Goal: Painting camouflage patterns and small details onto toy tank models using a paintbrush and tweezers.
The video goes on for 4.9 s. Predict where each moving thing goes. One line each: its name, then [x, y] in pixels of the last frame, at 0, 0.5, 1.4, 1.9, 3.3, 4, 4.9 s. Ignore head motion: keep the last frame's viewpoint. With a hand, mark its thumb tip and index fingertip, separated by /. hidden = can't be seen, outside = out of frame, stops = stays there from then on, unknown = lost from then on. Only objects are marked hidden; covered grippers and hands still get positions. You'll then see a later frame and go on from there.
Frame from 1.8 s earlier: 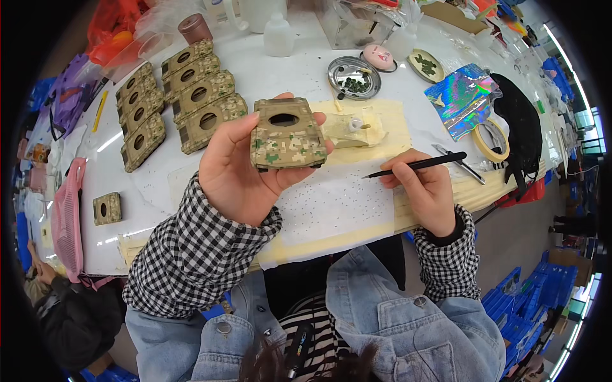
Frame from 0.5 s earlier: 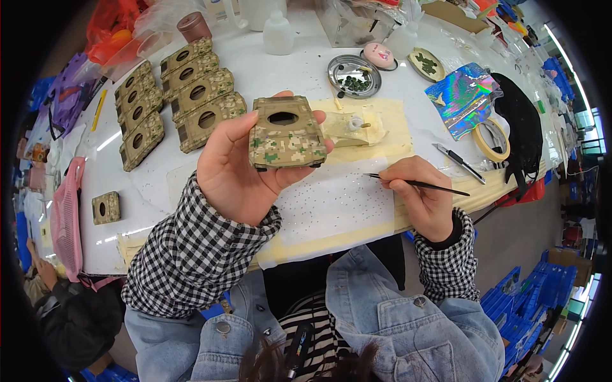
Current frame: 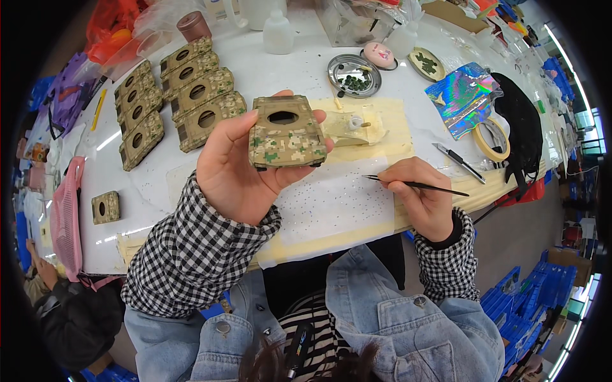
camouflage toy tank hull: [285, 131] [286, 131] [303, 177] [301, 180] [308, 215] stops
black tweezers: [417, 184] [420, 177] [417, 216] [419, 209] [454, 131] [437, 123] [429, 121]
left hand: [244, 110]/[295, 94] [244, 111]/[295, 95] [274, 132]/[339, 126] [271, 141]/[341, 128] [280, 185]/[357, 166] [283, 190]/[358, 166] [283, 179]/[356, 159]
right hand: [389, 185]/[387, 178] [394, 177]/[388, 172] [375, 193]/[386, 167] [374, 195]/[387, 161] [435, 141]/[412, 146] [417, 132]/[398, 147] [410, 126]/[394, 145]

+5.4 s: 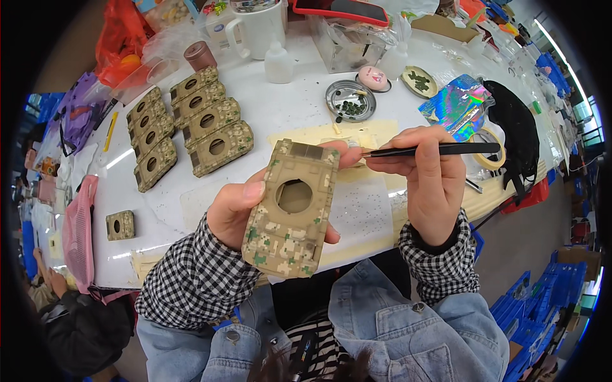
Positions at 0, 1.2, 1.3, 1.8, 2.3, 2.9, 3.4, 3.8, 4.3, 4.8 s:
camouflage toy tank hull: [291, 207] [293, 203] [297, 198] [311, 180] [312, 178] [312, 178] [311, 179] [310, 176] [309, 173] [301, 161]
black tweezers: [432, 149] [432, 149] [440, 150] [433, 163] [425, 159] [422, 159] [420, 157] [419, 156] [427, 141] [422, 150]
left hand: [253, 174]/[330, 144] [258, 169]/[330, 144] [263, 165]/[332, 144] [274, 144]/[326, 137] stops
right hand: [428, 137]/[396, 142] [423, 141]/[391, 140] [429, 141]/[397, 140] [386, 185]/[358, 170] [361, 184]/[345, 173] [356, 187]/[344, 172] unknown

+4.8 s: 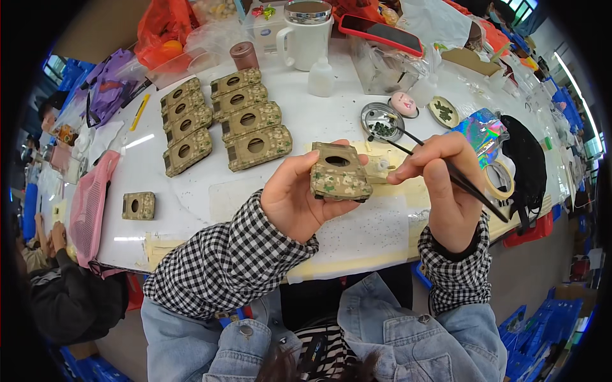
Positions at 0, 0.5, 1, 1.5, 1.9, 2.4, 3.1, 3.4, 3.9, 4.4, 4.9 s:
black tweezers: [449, 174] [447, 176] [420, 186] [461, 197] [431, 182] [428, 182] [429, 178] [413, 182] [439, 218] [435, 218] [434, 211]
thin needle applicator with yellow tape handle: [391, 168] [391, 168] [392, 166] [421, 160] [386, 167] [382, 168] [397, 152] [395, 157] [392, 164] stops
right hand: [429, 164]/[415, 156] [422, 159]/[423, 139] [394, 171]/[399, 158] [422, 164]/[428, 155] [396, 161]/[391, 162] [389, 164]/[388, 165] [405, 151]/[413, 151] [388, 161]/[398, 150] [423, 213]/[428, 183] [415, 221]/[406, 219] [414, 213]/[406, 217]

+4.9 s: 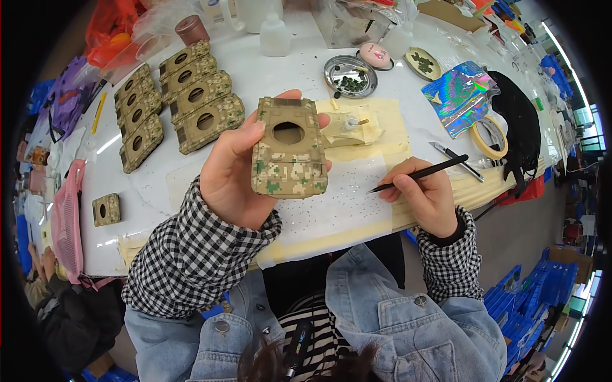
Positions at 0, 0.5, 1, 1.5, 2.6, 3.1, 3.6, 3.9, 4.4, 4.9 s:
black tweezers: [420, 174] [417, 171] [416, 171] [415, 171] [417, 177] [416, 175] [418, 174] [418, 173] [419, 171] [463, 152]

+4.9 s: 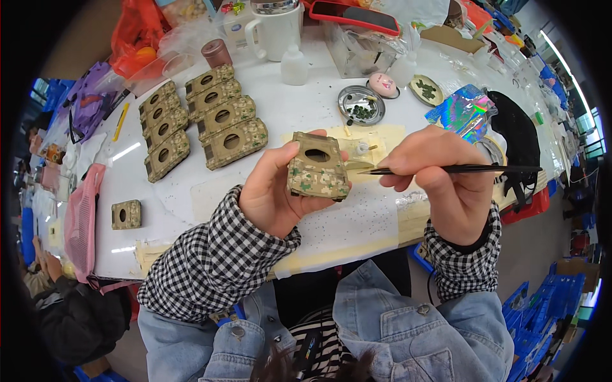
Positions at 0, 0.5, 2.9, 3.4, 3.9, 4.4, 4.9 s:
black tweezers: [451, 169] [428, 155] [422, 158] [422, 157] [421, 158] [441, 166] [432, 196]
right hand: [410, 175]/[399, 165] [374, 167]/[369, 169] [365, 169]/[361, 167] [366, 169]/[362, 170] [364, 170]/[360, 170] [400, 174]/[385, 161] [387, 213]/[377, 188]

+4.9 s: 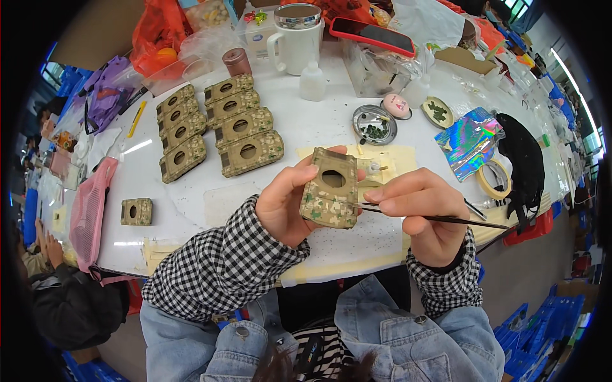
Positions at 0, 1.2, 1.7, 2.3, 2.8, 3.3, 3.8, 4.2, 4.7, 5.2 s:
camouflage toy tank hull: [331, 187] hidden [332, 190] [330, 188] [323, 183] [324, 187] [324, 187] [324, 187] [314, 180] [310, 173]
black tweezers: [436, 218] [425, 215] [426, 212] [455, 186] [410, 187] [425, 193] [412, 190] [414, 186] [414, 180] [409, 229]
thin needle applicator with yellow tape handle: [384, 167] [384, 167] [384, 167] [384, 167] [382, 168] [385, 183] [371, 182] [374, 179] [386, 158] [381, 170]
right hand: [393, 231]/[386, 208] [384, 230]/[379, 207] [388, 225]/[379, 205] [431, 165]/[427, 159] [388, 174]/[394, 163] [387, 181]/[388, 169] [381, 181]/[373, 172] [384, 173]/[378, 168] [392, 160]/[399, 156] [386, 237]/[383, 215]

